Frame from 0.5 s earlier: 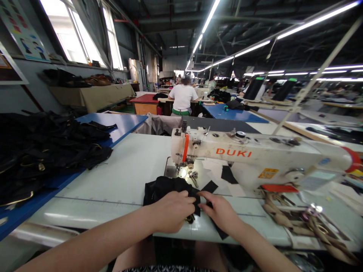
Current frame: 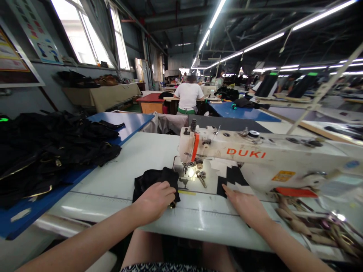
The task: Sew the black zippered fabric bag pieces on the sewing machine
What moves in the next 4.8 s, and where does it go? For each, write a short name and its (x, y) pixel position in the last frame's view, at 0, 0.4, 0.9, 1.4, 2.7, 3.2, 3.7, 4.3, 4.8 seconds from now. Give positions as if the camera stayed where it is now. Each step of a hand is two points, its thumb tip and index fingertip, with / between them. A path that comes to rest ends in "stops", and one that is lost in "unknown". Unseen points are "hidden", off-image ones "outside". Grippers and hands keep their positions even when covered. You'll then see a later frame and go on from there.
black zippered fabric bag piece: (155, 186) (152, 180) (150, 179) (147, 176) (162, 172) (164, 170) stops
small black fabric strip: (244, 216) (235, 195) (182, 191) (174, 189) (183, 185) hidden hidden hidden hidden
left hand: (169, 201)/(173, 203) (165, 192)/(170, 192) (162, 191)/(167, 189) (157, 188)/(165, 184) (179, 185)/(179, 183) (180, 184)/(181, 180) stops
right hand: (234, 197)/(224, 187) (226, 183)/(223, 179) (186, 181)/(185, 177) (184, 183)/(183, 186) (186, 191)/(183, 188) (189, 189)/(187, 190) (190, 189)/(186, 189) (191, 189)/(187, 190) (191, 187)/(186, 186)

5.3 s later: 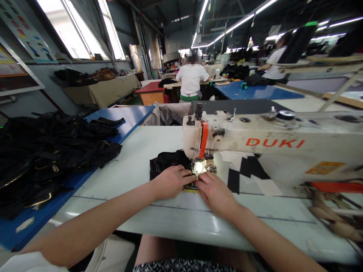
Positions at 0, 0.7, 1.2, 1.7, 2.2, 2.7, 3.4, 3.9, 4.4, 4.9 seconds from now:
left hand: (187, 184)/(194, 180) (185, 183)/(190, 182) (187, 182)/(188, 182) (188, 179)/(189, 179) (190, 173)/(190, 173) (190, 172)/(190, 172) (188, 173)/(192, 171) stops
right hand: (199, 186)/(194, 185) (199, 188)/(194, 184) (200, 187)/(193, 184) (201, 182)/(195, 180) (200, 174)/(195, 173) (200, 173)/(196, 173) (202, 174)/(197, 173) stops

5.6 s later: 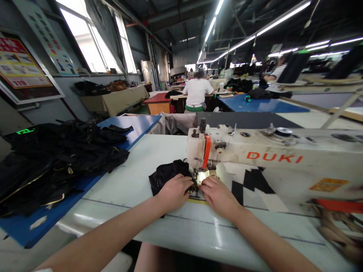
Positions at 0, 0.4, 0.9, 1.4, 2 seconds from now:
black zippered fabric bag piece: (170, 177) (157, 222) (140, 254) (135, 252) (147, 253)
small black fabric strip: hidden (169, 202) (137, 242) hidden hidden
left hand: (188, 191)/(195, 185) (161, 210)/(175, 190) (136, 224)/(138, 221) (118, 267)/outside (120, 270)/outside
right hand: (204, 191)/(199, 192) (180, 213)/(174, 197) (156, 245)/(154, 251) (163, 251)/(163, 243) (168, 236)/(172, 245)

